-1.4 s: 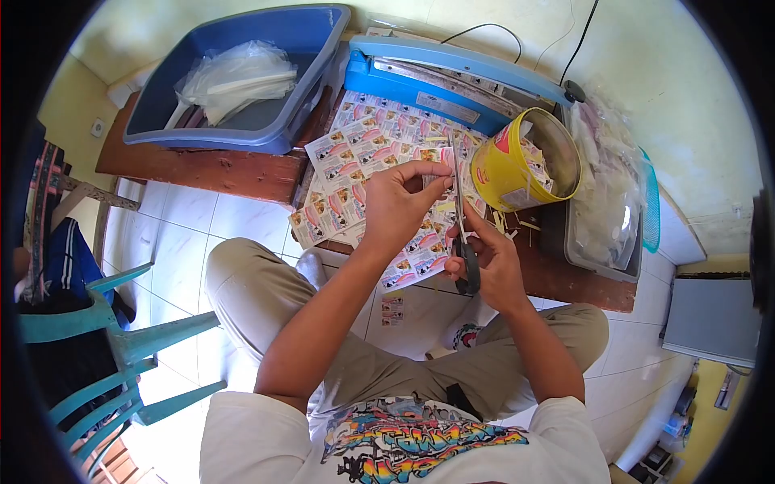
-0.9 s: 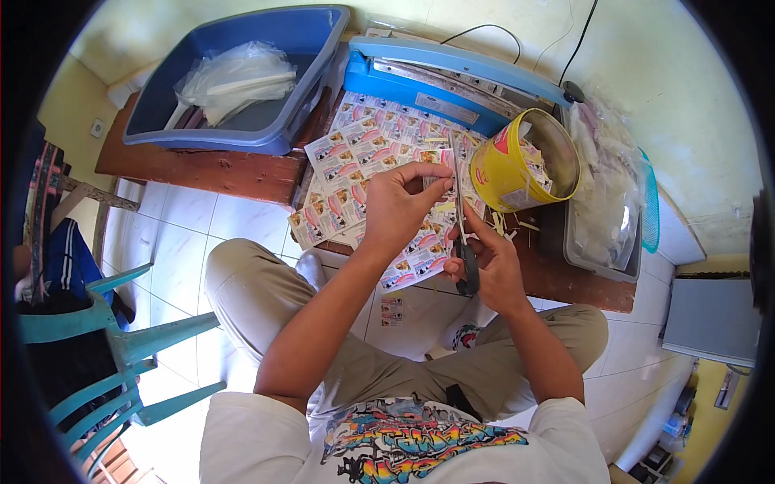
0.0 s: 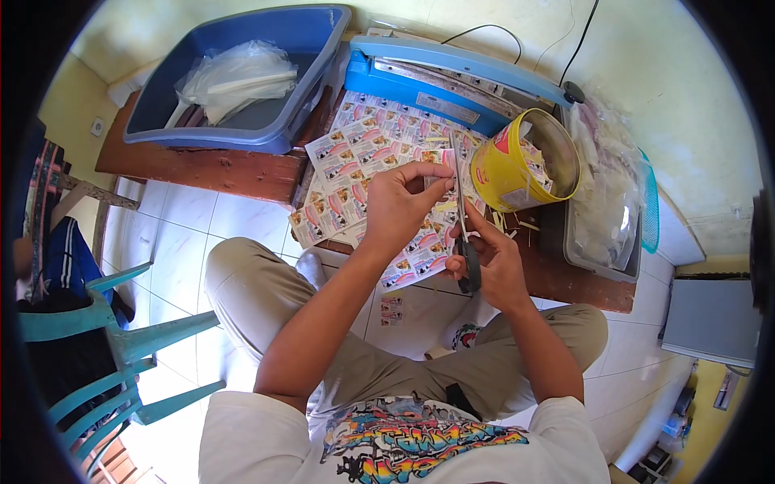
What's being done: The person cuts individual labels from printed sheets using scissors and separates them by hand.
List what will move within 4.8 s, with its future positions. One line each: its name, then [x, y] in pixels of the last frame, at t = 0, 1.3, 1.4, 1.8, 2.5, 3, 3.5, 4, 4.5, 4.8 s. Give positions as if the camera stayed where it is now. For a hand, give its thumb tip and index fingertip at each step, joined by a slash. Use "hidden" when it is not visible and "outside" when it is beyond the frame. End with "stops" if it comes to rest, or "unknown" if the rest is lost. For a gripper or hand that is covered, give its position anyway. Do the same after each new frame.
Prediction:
small stack of cut labels: [437, 180] [434, 174] [434, 171] [430, 175] [438, 180] [447, 197] [461, 211] [458, 194] [444, 190] [431, 186]
left hand: [449, 184]/[447, 174] [445, 183]/[443, 170] [443, 181]/[439, 160] [439, 178]/[439, 167] [450, 187]/[441, 159] [453, 200]/[458, 180] [464, 212]/[465, 186] [460, 188]/[459, 181] [447, 190]/[447, 180] [438, 188]/[437, 179]
right hand: [442, 267]/[462, 201] [447, 249]/[466, 196] [443, 249]/[464, 195] [459, 250]/[458, 204] [451, 254]/[456, 207] [474, 224]/[473, 203] [486, 211]/[480, 201] [475, 187]/[474, 183] [466, 197]/[469, 189] [452, 247]/[461, 216]

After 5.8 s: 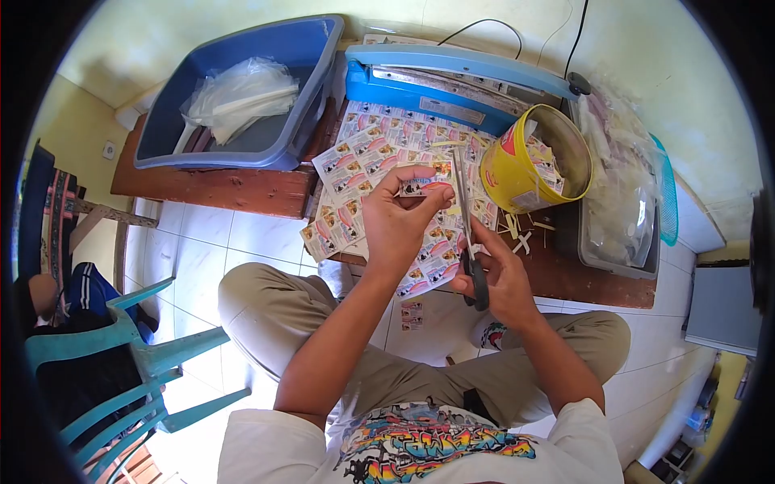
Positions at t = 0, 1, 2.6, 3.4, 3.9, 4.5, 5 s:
small stack of cut labels: [427, 183] [436, 188] [436, 191] [439, 191] stops
left hand: [445, 190]/[432, 172] [455, 189]/[443, 175] [453, 194]/[443, 181] [454, 195]/[444, 182] stops

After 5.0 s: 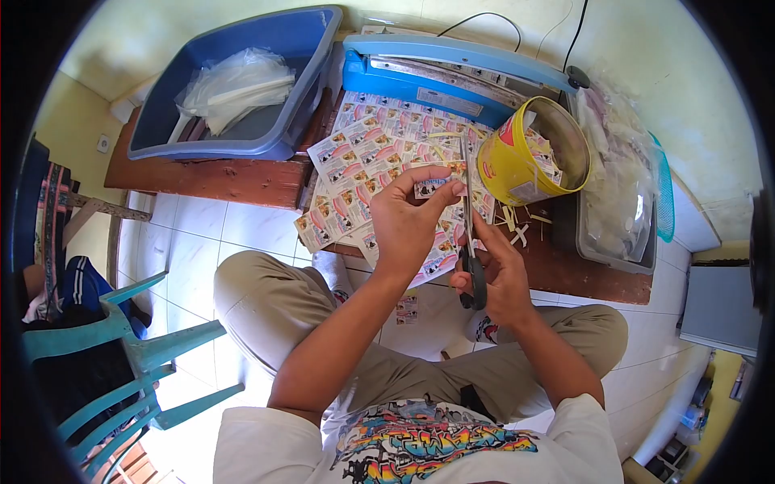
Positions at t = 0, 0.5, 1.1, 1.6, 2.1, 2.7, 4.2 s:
small stack of cut labels: [440, 185] [441, 187] [436, 176] [438, 169] [428, 168] [430, 161] [435, 166]
left hand: [456, 188]/[446, 174] [459, 190]/[447, 176] [451, 184]/[434, 158] [447, 187]/[443, 167] [444, 185]/[444, 175] [446, 181]/[443, 169] [452, 185]/[448, 176]
right hand: [444, 280]/[470, 206] [445, 280]/[472, 207] [451, 262]/[478, 201] [468, 267]/[470, 215] [461, 261]/[464, 212] [454, 276]/[471, 207] [452, 288]/[468, 211]

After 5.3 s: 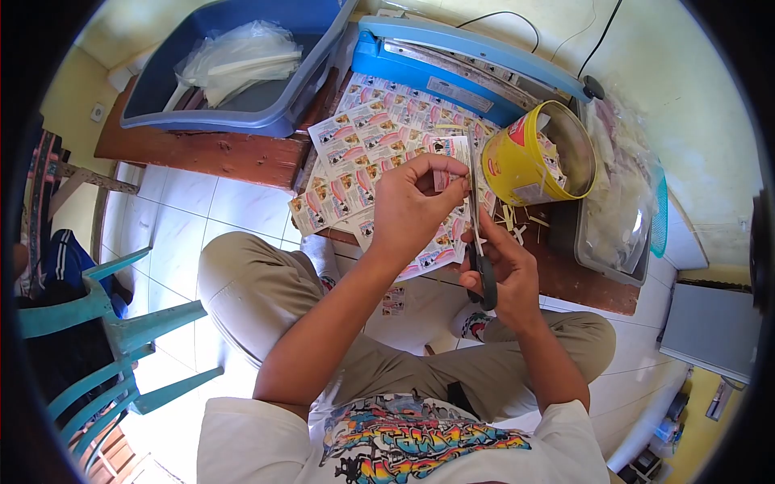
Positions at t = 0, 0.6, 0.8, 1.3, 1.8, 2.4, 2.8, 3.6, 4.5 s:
small stack of cut labels: [449, 163] [450, 164] [451, 165] [453, 170] [455, 172] [457, 173] [456, 175] [459, 179] [461, 180]
left hand: [463, 186]/[461, 173] [464, 186]/[461, 174] [464, 187]/[461, 174] [465, 193]/[462, 180] [466, 195]/[464, 182] [467, 194]/[465, 183] [468, 196]/[466, 184] [466, 201]/[464, 190] [467, 204]/[468, 195]

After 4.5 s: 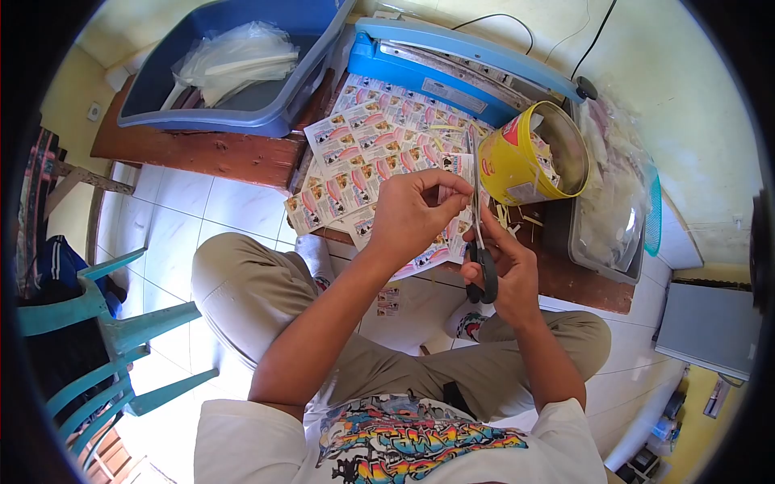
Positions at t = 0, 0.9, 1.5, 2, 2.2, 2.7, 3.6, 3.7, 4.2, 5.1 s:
black-handled scissors: [478, 234] [477, 234] [466, 215] [459, 215] [456, 216] stops
small stack of cut labels: [455, 179] [457, 179] [444, 172] [462, 164] [473, 165] [508, 187] [572, 152] [574, 151] [565, 151] [560, 159]
left hand: [461, 202]/[462, 193] [462, 202]/[464, 194] [452, 190]/[446, 158] [452, 189]/[467, 176] [463, 189]/[478, 173] [504, 199]/[525, 174] [568, 150]/[565, 129] [566, 145]/[564, 124] [553, 160]/[554, 121] [542, 166]/[542, 125]
right hand: [457, 274]/[478, 205] [455, 273]/[480, 206] [459, 251]/[471, 202] [461, 244]/[465, 199] [459, 243]/[462, 200] [492, 226]/[496, 194] [591, 170]/[589, 148] [592, 166]/[592, 145] [583, 165]/[584, 147] [581, 176]/[587, 158]

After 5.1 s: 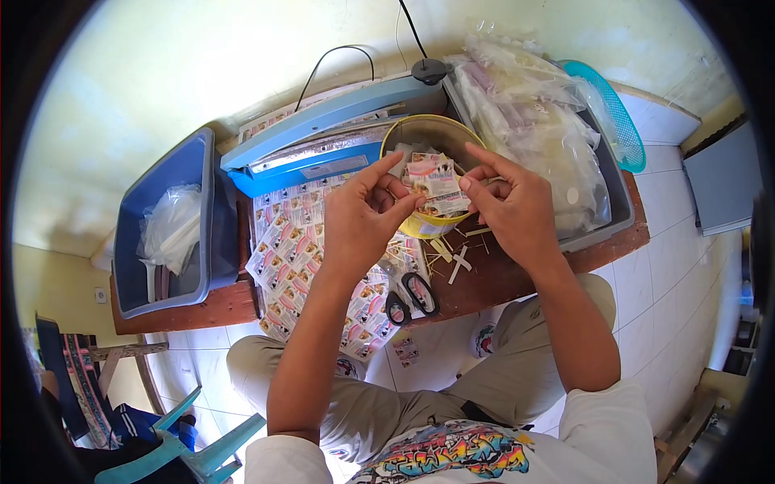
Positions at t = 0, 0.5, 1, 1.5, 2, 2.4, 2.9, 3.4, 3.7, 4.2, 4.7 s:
left hand: [419, 204]/[399, 158] [418, 203]/[399, 161] [380, 190]/[366, 165] [311, 242]/[300, 223] [296, 283]/[288, 267] [315, 295]/[303, 278] [300, 306]/[285, 290] [338, 284]/[317, 262] [341, 278]/[318, 250] [335, 296]/[318, 265] [334, 309]/[313, 275]
right hand: [467, 184]/[470, 152] [466, 186]/[468, 157] [403, 216]/[395, 182] [350, 258]/[341, 223] [325, 280]/[321, 249] [354, 277]/[352, 241] [335, 307]/[330, 273] [361, 298]/[349, 274] [359, 294]/[347, 271] [368, 283]/[359, 254] [362, 290]/[350, 260]

